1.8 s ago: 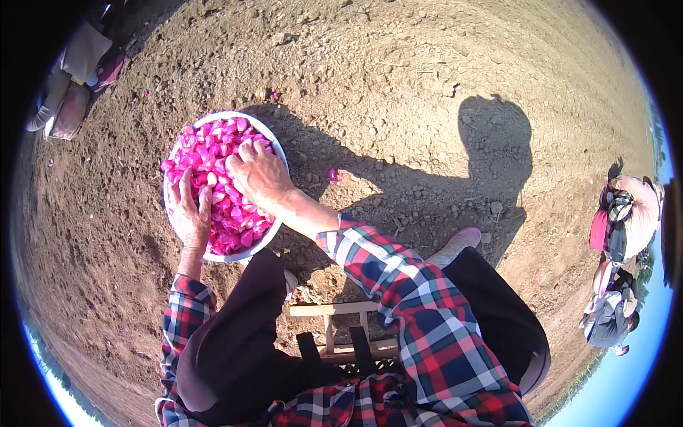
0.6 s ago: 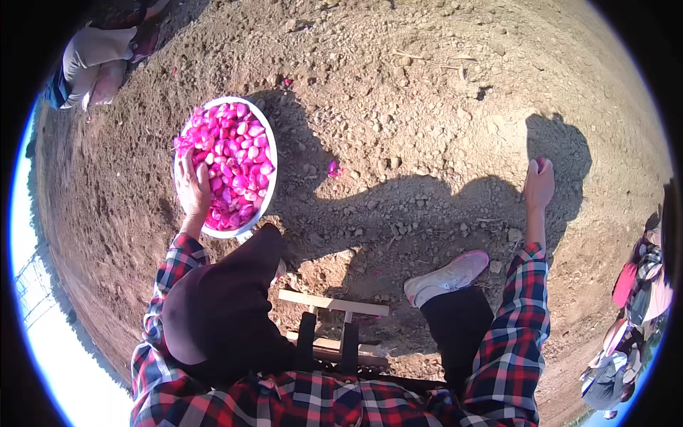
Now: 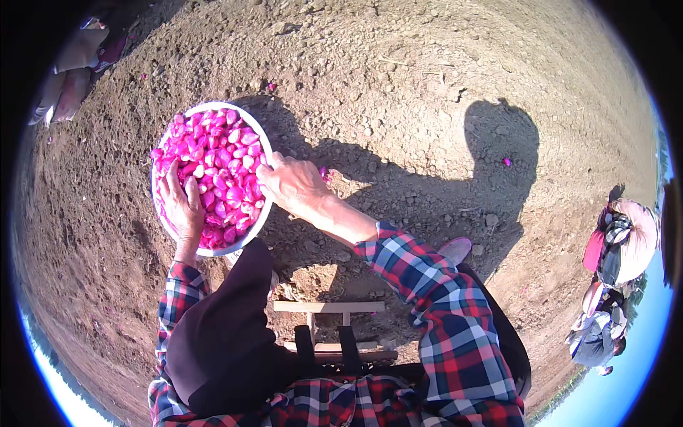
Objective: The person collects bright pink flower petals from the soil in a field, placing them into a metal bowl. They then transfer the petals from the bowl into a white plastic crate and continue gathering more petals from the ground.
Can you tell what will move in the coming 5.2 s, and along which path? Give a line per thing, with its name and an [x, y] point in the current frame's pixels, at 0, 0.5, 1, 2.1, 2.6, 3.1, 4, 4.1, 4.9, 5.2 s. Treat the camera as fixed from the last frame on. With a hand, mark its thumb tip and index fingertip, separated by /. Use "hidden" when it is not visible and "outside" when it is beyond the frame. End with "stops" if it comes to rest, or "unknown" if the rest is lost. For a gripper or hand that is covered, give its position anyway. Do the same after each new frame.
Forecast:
pale pink garlic clove: hidden hidden hidden hidden [309, 151] [425, 152] [448, 164] [447, 164] [449, 155] [443, 159]
left hand: [191, 178]/[174, 160] [180, 178]/[165, 162] [174, 178]/[161, 162] [198, 174]/[181, 158] [194, 176]/[177, 160] [187, 176]/[171, 159] [184, 177]/[170, 161] [184, 177]/[170, 161] [195, 176]/[178, 159] [201, 173]/[182, 157]
right hand: [266, 183]/[271, 172] [483, 152]/[481, 155] [475, 159]/[482, 158] [254, 154]/[260, 141] [313, 148]/[310, 149] [412, 157]/[420, 149] [438, 159]/[444, 159] [437, 159]/[444, 159] [444, 152]/[454, 149] [273, 149]/[273, 138]

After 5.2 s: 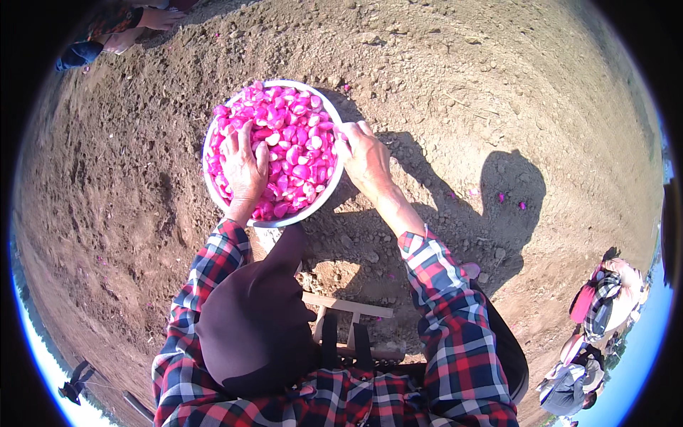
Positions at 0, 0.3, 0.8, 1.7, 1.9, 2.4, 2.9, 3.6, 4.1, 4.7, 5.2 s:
pink garlic clove: hidden hidden [442, 188] [443, 177] [443, 174] [442, 186] [442, 186] [442, 186] [442, 186] hidden hidden
left hand: [264, 144]/[249, 123] [263, 145]/[248, 123] [254, 143]/[241, 122] [259, 144]/[245, 123] [265, 144]/[250, 123] [269, 144]/[254, 122] [265, 145]/[251, 123] [260, 144]/[246, 121] [259, 145]/[246, 123] [247, 142]/[234, 121] [238, 144]/[226, 124]
right hand: [342, 143]/[344, 133] [319, 131]/[326, 120] [434, 183]/[442, 184] [437, 183]/[443, 182] [434, 175]/[443, 169] [303, 163]/[315, 148] [408, 176]/[417, 178] [410, 176]/[413, 173] [395, 170]/[399, 150] [446, 180]/[452, 169] [470, 213]/[475, 204]

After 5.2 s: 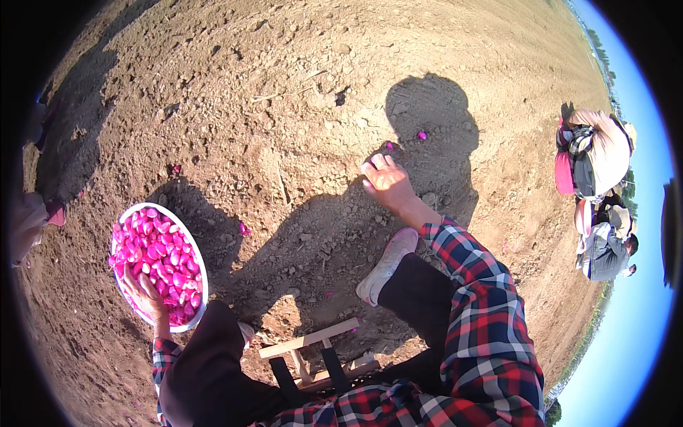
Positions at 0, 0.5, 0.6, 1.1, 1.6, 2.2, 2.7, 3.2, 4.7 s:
pink garlic clove: hidden hidden hidden hidden hidden hidden hidden [224, 142] [197, 151]
left hand: [140, 274]/[125, 264] [137, 275]/[121, 265] [137, 275]/[121, 265] [141, 271]/[125, 261] [152, 259]/[132, 251] [155, 295]/[135, 280] [144, 291]/[127, 275] [131, 284]/[114, 273] [128, 269]/[117, 261]
right hand: [365, 185]/[365, 173] [373, 132]/[377, 121] [370, 121]/[372, 109] [407, 172]/[416, 160] [249, 251]/[245, 226] [213, 221]/[209, 212] [152, 254]/[148, 234] [215, 132]/[225, 140] [161, 231]/[155, 221]

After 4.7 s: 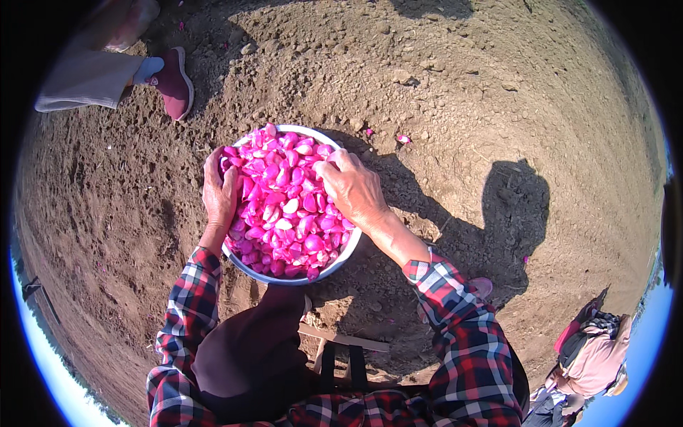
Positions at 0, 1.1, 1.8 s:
pink garlic clove: hidden [440, 150] [344, 190]
left hand: [230, 168]/[219, 148] [225, 168]/[214, 149] [353, 204]/[344, 178]
right hand: [323, 179]/[326, 165] [436, 154]/[445, 146] [351, 187]/[347, 187]

